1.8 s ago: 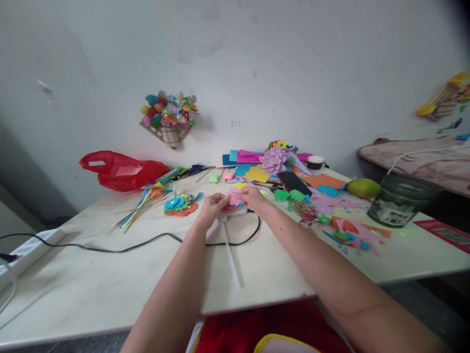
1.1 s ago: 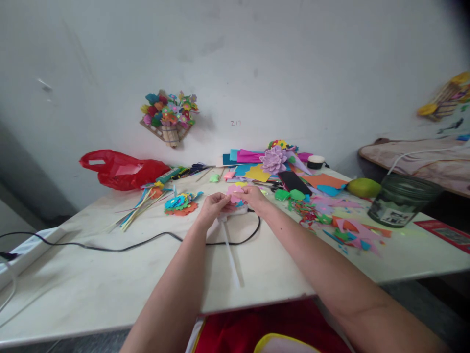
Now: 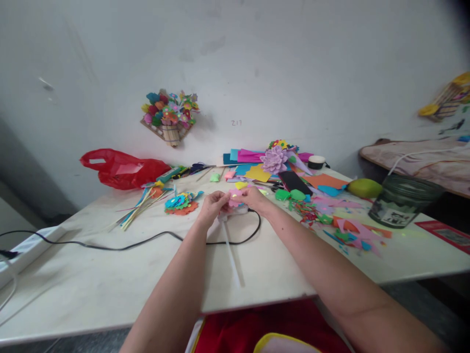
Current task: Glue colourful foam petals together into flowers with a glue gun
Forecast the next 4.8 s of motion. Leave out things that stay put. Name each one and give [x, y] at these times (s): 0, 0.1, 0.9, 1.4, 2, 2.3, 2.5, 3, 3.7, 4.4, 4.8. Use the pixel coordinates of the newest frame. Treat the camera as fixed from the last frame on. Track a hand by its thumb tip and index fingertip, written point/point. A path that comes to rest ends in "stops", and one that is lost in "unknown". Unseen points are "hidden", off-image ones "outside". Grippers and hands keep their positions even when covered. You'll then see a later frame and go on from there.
right hand: [232, 198]/[241, 201] [233, 195]/[240, 200] [234, 194]/[241, 200] [234, 192]/[238, 199] [232, 198]/[242, 200] [233, 194]/[241, 200] [233, 195]/[240, 200] [234, 192]/[240, 199] [234, 192]/[240, 199] [233, 195]/[238, 200] [236, 188]/[238, 197]

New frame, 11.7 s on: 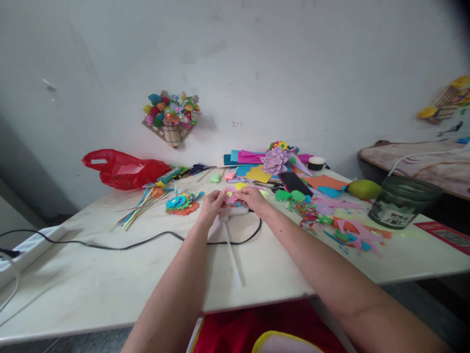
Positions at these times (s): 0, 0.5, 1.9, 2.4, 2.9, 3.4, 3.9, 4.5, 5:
pink foam flower with yellow centre: [230, 195] [231, 191] [230, 190] [232, 193] [231, 192] [216, 187] [214, 210] stops
left hand: [227, 191]/[226, 200] [228, 193]/[226, 196] [225, 190]/[224, 197] [228, 191]/[227, 198] [227, 192]/[225, 196] [210, 190]/[210, 192] [183, 193]/[183, 191] [183, 191]/[186, 197] [131, 181]/[139, 188]
right hand: [233, 193]/[235, 200] [234, 191]/[236, 197] [234, 195]/[236, 199] [239, 187]/[238, 192] [238, 189]/[239, 194] [242, 190]/[241, 194] [242, 189]/[242, 194] [246, 186]/[245, 191] [248, 186]/[248, 191]

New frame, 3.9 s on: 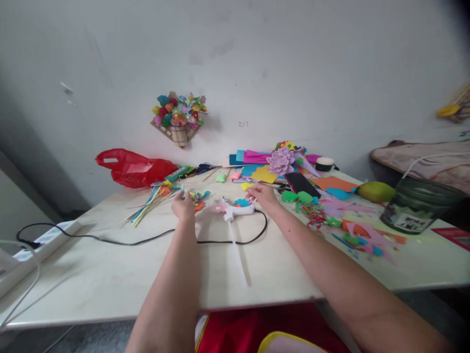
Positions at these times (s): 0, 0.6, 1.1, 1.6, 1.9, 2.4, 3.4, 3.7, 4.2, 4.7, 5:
pink foam flower with yellow centre: [219, 208] [219, 208] [219, 208] [219, 208] [219, 208] [219, 208] [212, 205] [210, 205] [207, 194] hidden hidden
white hot glue gun: [234, 211] [234, 211] [234, 211] [234, 211] [234, 211] [235, 210] [225, 204] stops
left hand: [190, 191]/[190, 190] [189, 190]/[193, 196] [140, 179]/[148, 186] [205, 180]/[208, 182] [216, 188]/[218, 189] [208, 187]/[208, 188] unknown
right hand: [248, 189]/[247, 194] [252, 186]/[251, 191] [254, 185]/[254, 191] [262, 183]/[261, 188] [258, 189]/[257, 192] [247, 213]/[247, 208] [235, 209]/[236, 206] stops

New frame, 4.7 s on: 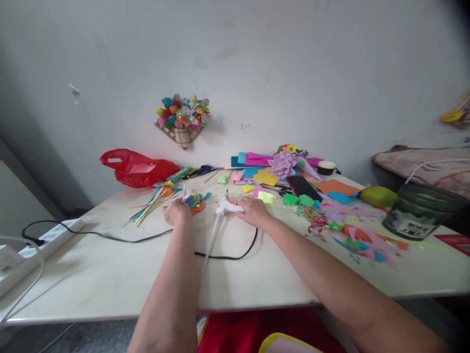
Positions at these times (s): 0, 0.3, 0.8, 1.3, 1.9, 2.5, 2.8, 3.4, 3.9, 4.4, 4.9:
left hand: [183, 202]/[182, 201] [180, 202]/[179, 198] [194, 187]/[198, 187] [226, 200]/[227, 201] [230, 203]/[231, 203] [230, 203]/[232, 204] [230, 202]/[233, 201] [230, 201]/[234, 196] stops
right hand: [237, 211]/[239, 208] [236, 211]/[238, 207] [228, 217]/[231, 213] [246, 204]/[244, 198] [241, 209]/[238, 205] [264, 191]/[261, 191] [278, 191]/[275, 191] [286, 196]/[282, 197] [275, 199]/[275, 199] unknown

